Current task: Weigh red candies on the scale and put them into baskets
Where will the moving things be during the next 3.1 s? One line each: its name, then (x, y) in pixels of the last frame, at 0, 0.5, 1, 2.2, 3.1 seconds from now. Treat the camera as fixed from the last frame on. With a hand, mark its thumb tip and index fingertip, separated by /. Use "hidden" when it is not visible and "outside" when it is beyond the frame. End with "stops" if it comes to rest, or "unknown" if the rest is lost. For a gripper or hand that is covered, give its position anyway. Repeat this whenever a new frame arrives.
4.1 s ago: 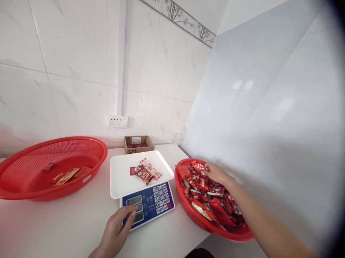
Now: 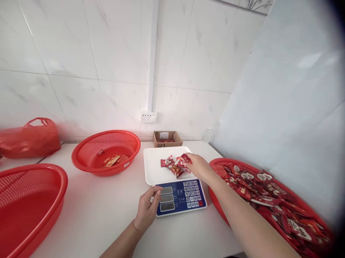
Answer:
red packet with gold print: hidden (198, 247) outside (174, 243) (170, 241)
long red and yellow packet: (246, 220) (246, 220) (246, 220) (256, 204) hidden
left hand: (160, 192)/(163, 192) (191, 240)/(189, 218) outside/(180, 225) (176, 232)/(176, 239) (171, 229)/(172, 237)
right hand: (186, 163)/(183, 160) (194, 255)/(186, 218) outside/(180, 227) (264, 202)/(256, 191) (249, 186)/(247, 189)

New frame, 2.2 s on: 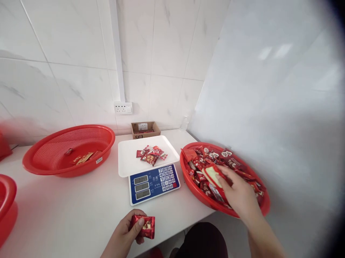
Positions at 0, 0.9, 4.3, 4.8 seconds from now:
red plastic basket: (71, 150) (71, 150) (71, 150) outside
red perforated plastic basket: (6, 204) (6, 204) outside (5, 254)
small orange candy: hidden (210, 166) (161, 160) (161, 160)
left hand: (145, 215)/(147, 221) (141, 214)/(144, 220) (26, 182)/(16, 184) (3, 189)/outside
right hand: (219, 174)/(215, 166) (210, 163)/(209, 165) unknown

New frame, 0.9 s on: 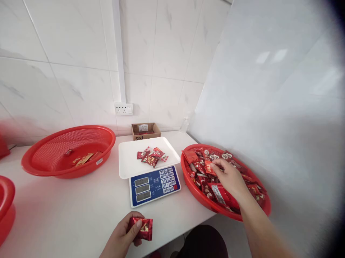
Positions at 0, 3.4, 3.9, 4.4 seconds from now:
red plastic basket: (70, 151) (70, 151) outside outside
red perforated plastic basket: (5, 204) outside outside (65, 183)
small orange candy: (210, 168) (161, 161) stops
left hand: (141, 217)/(144, 223) (23, 184)/(12, 186) outside (51, 162)/(48, 152)

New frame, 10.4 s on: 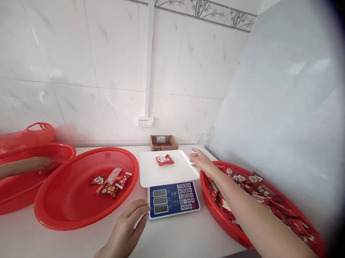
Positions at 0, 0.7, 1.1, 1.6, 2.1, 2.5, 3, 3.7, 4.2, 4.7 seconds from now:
red patterned candy packet: hidden hidden (225, 184) (231, 182) (191, 163) (167, 168) stops
small red packet with gold square: hidden hidden hidden hidden (194, 171) (182, 164) (186, 166) stops
small red and yellow candy: hidden hidden hidden hidden hidden hidden hidden (248, 182) (206, 166) (182, 174)
red and white candy packet: hidden hidden hidden hidden hidden hidden hidden (241, 168) (202, 154) (178, 163)
left hand: (146, 215)/(152, 211) (153, 207)/(157, 205) (145, 209)/(148, 207) (144, 212)/(146, 210) (144, 215)/(150, 213) (143, 216)/(148, 214) (146, 218)/(149, 215) (148, 218)/(150, 213) (147, 217)/(151, 216) (145, 218)/(150, 218)
right hand: (191, 154)/(191, 150) (223, 185)/(217, 174) (227, 189)/(221, 175) (238, 182)/(228, 175) (193, 168)/(188, 160) (181, 161)/(178, 153) (223, 170)/(221, 162) (242, 172)/(237, 169) (201, 156)/(200, 153) (180, 153)/(182, 150)

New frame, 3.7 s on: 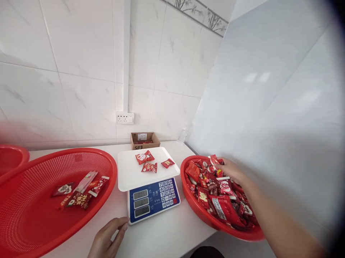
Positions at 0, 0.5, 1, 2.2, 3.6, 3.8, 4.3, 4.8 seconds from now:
small red and yellow candy: (219, 173) (186, 162) (163, 172) stops
red and white candy packet: (215, 161) (182, 150) (159, 161) stops
dark red candy packet: hidden hidden (167, 150) (155, 160) (166, 249) (191, 215) (211, 174) hidden
left hand: (127, 227)/(129, 220) (126, 226)/(130, 223) (123, 227)/(130, 226) (124, 227)/(130, 224) (156, 255)/(155, 255) (151, 249)/(152, 251) (139, 232)/(140, 233) (137, 232)/(138, 237)
right hand: (215, 165)/(211, 162) (182, 153)/(180, 150) (162, 151)/(163, 148) (156, 159)/(150, 158) (172, 247)/(163, 242) (194, 221)/(187, 211) (211, 178)/(208, 170) (203, 183)/(201, 181)

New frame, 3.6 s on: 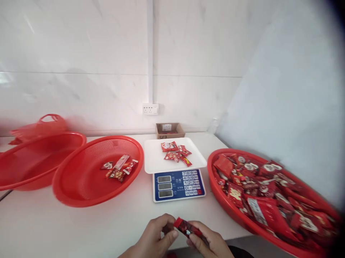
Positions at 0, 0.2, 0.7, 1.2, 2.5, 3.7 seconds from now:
dark red candy packet: (187, 229) (216, 207) (248, 170) hidden hidden hidden
left hand: (177, 231)/(177, 231) (173, 225)/(174, 227) (162, 208)/(163, 209) (160, 207)/(162, 212) (156, 211)/(159, 214) (150, 216)/(154, 218)
right hand: (192, 229)/(184, 223) (219, 213)/(211, 202) (247, 174)/(243, 165) (236, 178)/(233, 176) (187, 164)/(183, 159) (183, 149)/(184, 145)

